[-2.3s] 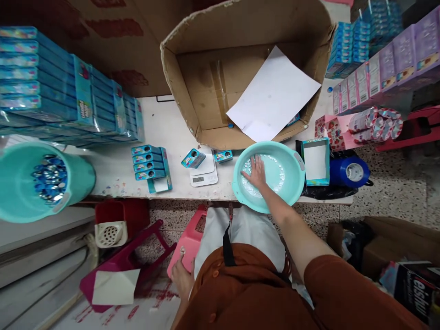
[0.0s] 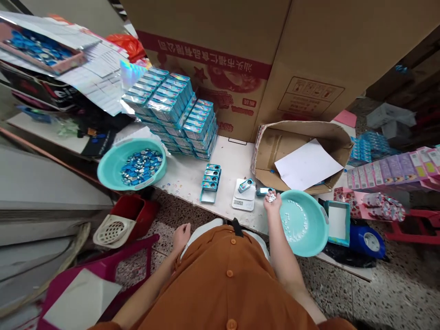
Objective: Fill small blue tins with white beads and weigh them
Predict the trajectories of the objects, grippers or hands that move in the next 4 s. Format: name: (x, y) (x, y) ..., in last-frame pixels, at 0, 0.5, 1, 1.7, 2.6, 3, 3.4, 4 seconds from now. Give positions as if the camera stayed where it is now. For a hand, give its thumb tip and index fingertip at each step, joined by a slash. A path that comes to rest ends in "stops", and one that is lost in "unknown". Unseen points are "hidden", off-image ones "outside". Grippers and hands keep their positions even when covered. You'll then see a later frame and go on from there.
handful of white beads: (271, 195) (258, 177) (256, 177) (253, 176) hidden hidden hidden hidden
left hand: (189, 224)/(191, 228) (180, 222)/(182, 226) (177, 221)/(178, 226) (178, 218)/(179, 222) (223, 180)/(225, 179) (231, 180)/(229, 178) (225, 185)/(224, 185) (227, 192)/(224, 190)
right hand: (278, 189)/(274, 192) (268, 172)/(262, 174) unknown

